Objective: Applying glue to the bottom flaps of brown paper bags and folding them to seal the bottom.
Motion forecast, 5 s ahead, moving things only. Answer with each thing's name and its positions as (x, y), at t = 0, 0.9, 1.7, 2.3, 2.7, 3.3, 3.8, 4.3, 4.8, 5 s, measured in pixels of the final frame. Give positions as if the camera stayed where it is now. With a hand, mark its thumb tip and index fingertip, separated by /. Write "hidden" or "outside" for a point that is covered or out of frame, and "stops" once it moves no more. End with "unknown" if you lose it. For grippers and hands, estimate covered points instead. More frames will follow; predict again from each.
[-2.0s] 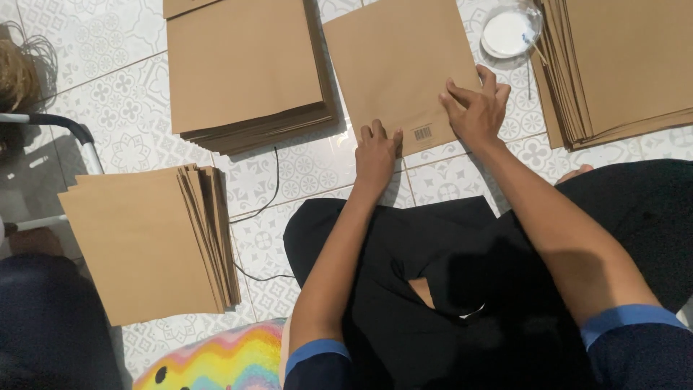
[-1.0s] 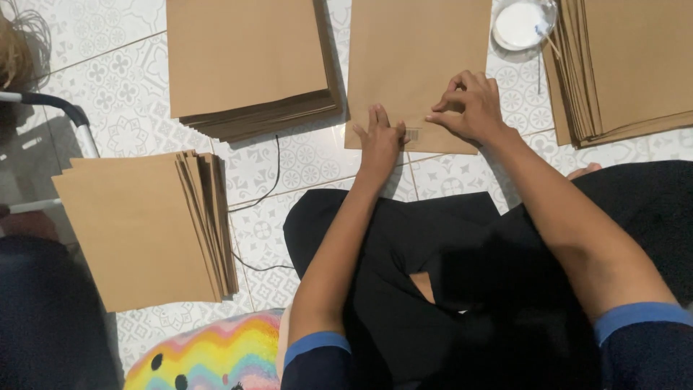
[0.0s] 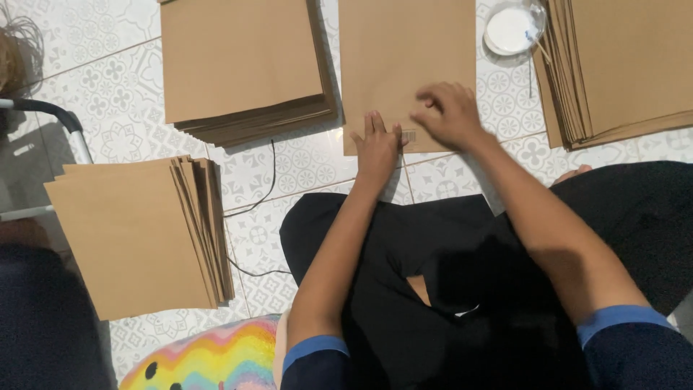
brown paper bag: (408, 69) (400, 70) (401, 69) (401, 70) (398, 71) (401, 70) (399, 67) (397, 67) stops
left hand: (406, 141)/(398, 126) (409, 137)/(398, 126) (408, 135)/(399, 123) (408, 138)/(400, 124) (409, 137)/(401, 123) (407, 136)/(399, 121) (409, 135)/(400, 120) (404, 135)/(396, 121) (418, 148)/(427, 115) (422, 137)/(429, 112)
right hand: (413, 115)/(420, 96) (459, 83)/(458, 77) (435, 123)/(435, 118) (402, 119)/(425, 110) (454, 109)/(466, 92) (414, 134)/(407, 122) (441, 120)/(437, 105) (474, 119)/(486, 98) (424, 123)/(460, 89) (435, 124)/(460, 90)

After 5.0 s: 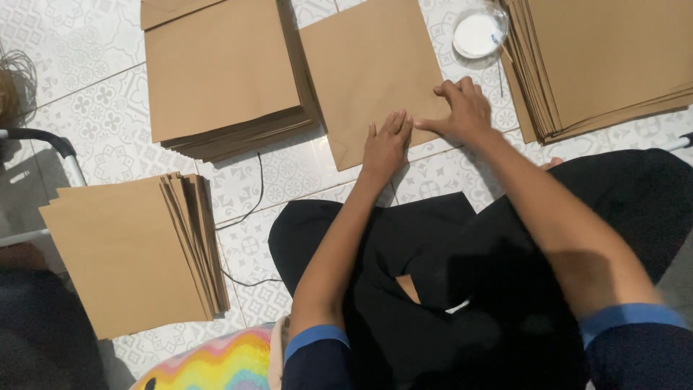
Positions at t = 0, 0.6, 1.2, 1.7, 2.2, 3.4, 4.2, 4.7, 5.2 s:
brown paper bag: (375, 79) (373, 81) (378, 80) (376, 78) (376, 78) (464, 169) (447, 221) (307, 79) (190, 59)
left hand: (406, 141)/(411, 116) (402, 150)/(419, 121) (409, 140)/(418, 119) (406, 144)/(419, 123) (409, 145)/(401, 133) (329, 252)/(404, 206) (321, 224)/(314, 195) (178, 101)/(169, 82) (147, 118)/(145, 112)
right hand: (417, 128)/(438, 94) (418, 118)/(434, 100) (446, 136)/(436, 102) (444, 142)/(434, 101) (420, 120)/(432, 99) (548, 193)/(547, 155) (590, 199)/(537, 180) (356, 128)/(362, 72) (245, 107)/(248, 61)

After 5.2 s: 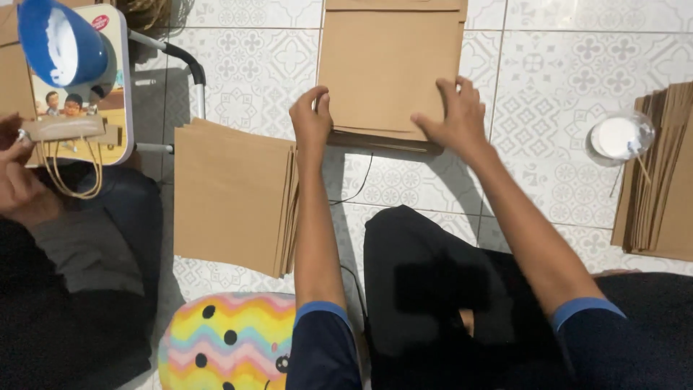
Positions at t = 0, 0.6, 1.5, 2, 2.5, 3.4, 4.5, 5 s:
brown paper bag: (391, 60) (393, 63) (412, 69) stops
brown paper bag: (680, 173) (680, 173) (680, 173) outside outside (618, 147) (530, 108) (510, 131)
left hand: (326, 94)/(325, 87) (361, 139)/(341, 103) (688, 218)/(653, 233) outside/(683, 192) outside (591, 173)/(585, 148) (497, 163)/(475, 147) (491, 200)/(483, 178)
right hand: (415, 120)/(439, 82) (410, 150)/(428, 104) outside outside outside outside (610, 184)/(652, 149) (536, 214)/(540, 180)

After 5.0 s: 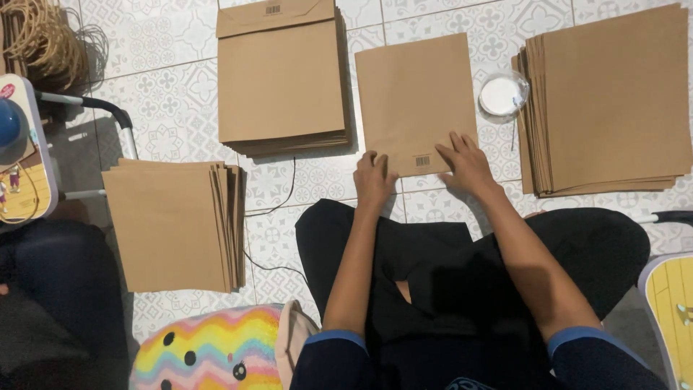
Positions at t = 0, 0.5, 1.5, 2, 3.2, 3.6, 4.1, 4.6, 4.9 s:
thin glue brush with blue tip: (522, 112) (522, 112) (522, 112) (522, 112) (525, 110) (516, 107) (522, 103) (531, 99) (528, 104)
left hand: (397, 175)/(386, 156) (403, 173)/(391, 173) (401, 183)/(387, 140) (401, 181)/(388, 139) (400, 176)/(392, 140) (395, 176)/(395, 143) (403, 183)/(404, 144) stops
right hand: (440, 177)/(436, 146) (445, 178)/(442, 171) (423, 152)/(424, 129) (424, 147)/(421, 127) (519, 117)/(522, 111) (526, 104)/(529, 103) (531, 102)/(531, 99) (538, 101)/(542, 97) (533, 105)/(538, 100)

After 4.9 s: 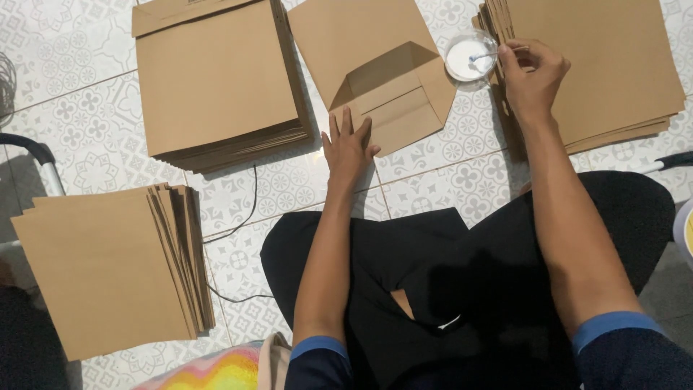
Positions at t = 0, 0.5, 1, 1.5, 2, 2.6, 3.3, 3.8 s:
thin glue brush with blue tip: (495, 53) (432, 108) (425, 120) (438, 115) (434, 114) (436, 114) (408, 127) (427, 120)
right hand: (503, 50)/(507, 43) (445, 100)/(447, 92) (437, 114)/(437, 103) (444, 107)/(445, 103) (447, 102)/(449, 97) (445, 103)/(444, 99) (417, 118)/(419, 110) (435, 107)/(435, 103)

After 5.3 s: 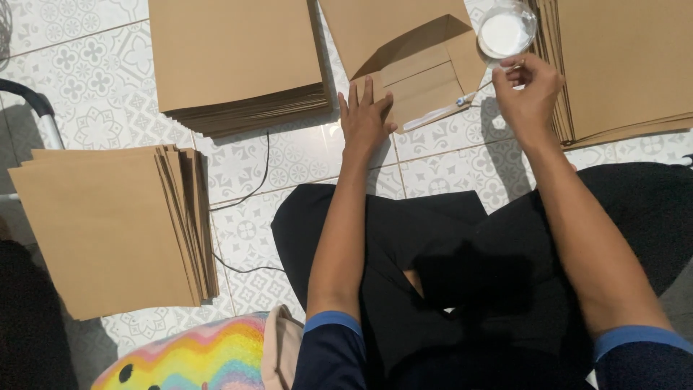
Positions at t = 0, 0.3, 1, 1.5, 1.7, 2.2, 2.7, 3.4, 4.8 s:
brown paper bag: (403, 46) (403, 46) (405, 45) (404, 46) (404, 45) (404, 45) (402, 43) (415, 79) (416, 85)
thin glue brush with blue tip: (483, 87) (431, 111) (453, 101) (483, 90) (470, 93) (488, 86) (496, 73) (522, 31) (509, 11)
left hand: (394, 126)/(390, 95) (393, 126)/(390, 95) (394, 125)/(391, 96) (393, 125)/(390, 97) (393, 125)/(390, 96) (392, 126)/(390, 96) (392, 128)/(390, 97) (381, 148)/(389, 116) (371, 150)/(381, 105)
right hand: (499, 72)/(501, 67) (443, 98)/(446, 94) (469, 84)/(471, 77) (500, 77)/(496, 68) (489, 77)/(490, 69) (504, 72)/(503, 65) (517, 59)/(520, 47) (532, 24)/(533, 24) (523, 4)/outside

